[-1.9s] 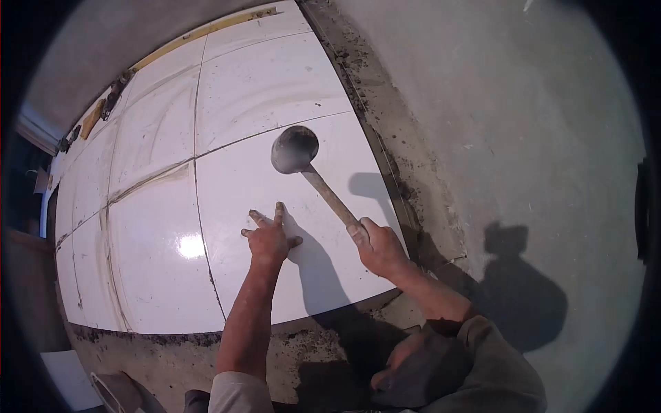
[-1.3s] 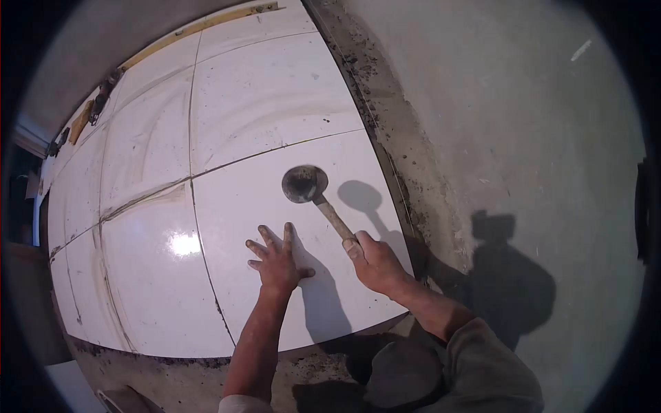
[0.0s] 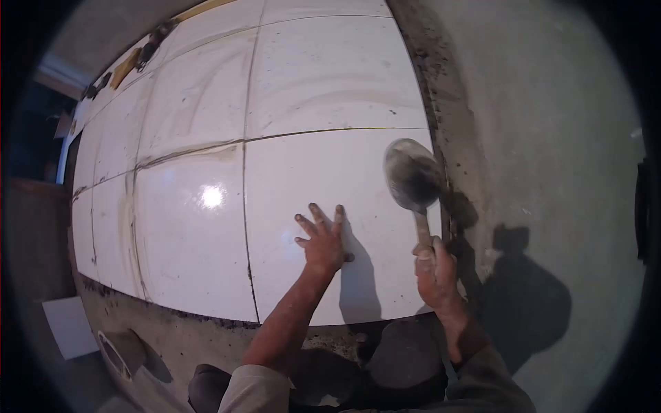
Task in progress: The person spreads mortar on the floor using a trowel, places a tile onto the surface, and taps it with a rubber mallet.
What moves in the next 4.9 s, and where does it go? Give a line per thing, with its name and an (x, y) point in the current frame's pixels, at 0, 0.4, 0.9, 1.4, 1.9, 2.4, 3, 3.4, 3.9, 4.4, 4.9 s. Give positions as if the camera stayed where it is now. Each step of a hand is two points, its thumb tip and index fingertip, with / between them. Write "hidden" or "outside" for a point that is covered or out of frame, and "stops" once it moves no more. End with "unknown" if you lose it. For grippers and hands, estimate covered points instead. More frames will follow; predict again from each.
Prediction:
rubber mallet with wooden handle: (417, 196) (405, 223) (412, 241) (414, 248) (444, 192) (488, 253) (479, 285) (445, 301) (419, 267) (412, 314) (470, 332)
left hand: (352, 260)/(339, 207) (352, 260)/(340, 207) (351, 264)/(341, 210) (351, 259)/(348, 205) (352, 255)/(379, 206) (352, 254)/(380, 207) (352, 256)/(378, 219) (365, 297)/(366, 262) (366, 300)/(372, 261) (369, 323)/(368, 301) (373, 328)/(377, 321)
right hand: (416, 253)/(420, 254) (422, 265)/(420, 276) (426, 282)/(432, 283) (421, 292)/(424, 297) (430, 245)/(434, 250) (449, 283)/(447, 281) (461, 326)/(456, 324) (437, 339)/(429, 343) (406, 315)/(407, 314) (411, 348)/(412, 344) (457, 364)/(461, 365)

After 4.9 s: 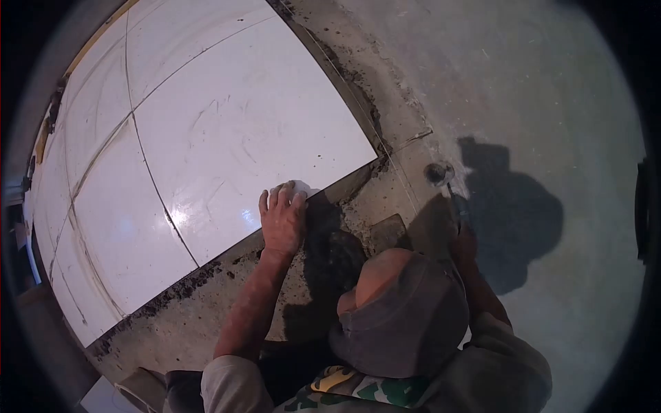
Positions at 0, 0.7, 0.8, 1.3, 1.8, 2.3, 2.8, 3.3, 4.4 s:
rubber mallet with wooden handle: (442, 181) (442, 180) (442, 180) (442, 180) (442, 180) (442, 180) (442, 180) (438, 188) (330, 140)
left hand: (304, 207)/(300, 194) (285, 201)/(281, 190) (272, 200)/(267, 189) (234, 190)/(226, 184) (152, 222)/(150, 222) (150, 223)/(148, 222) (164, 214)/(161, 212) (212, 182)/(200, 174) (277, 167)/(260, 120)
right hand: (450, 224)/(457, 226) (387, 164)/(385, 157) (390, 163)/(388, 158) (395, 179)/(396, 167) (390, 158)/(384, 153) (384, 158)/(382, 146) (390, 158)/(388, 153) (437, 205)/(449, 188) (359, 185)/(360, 195)

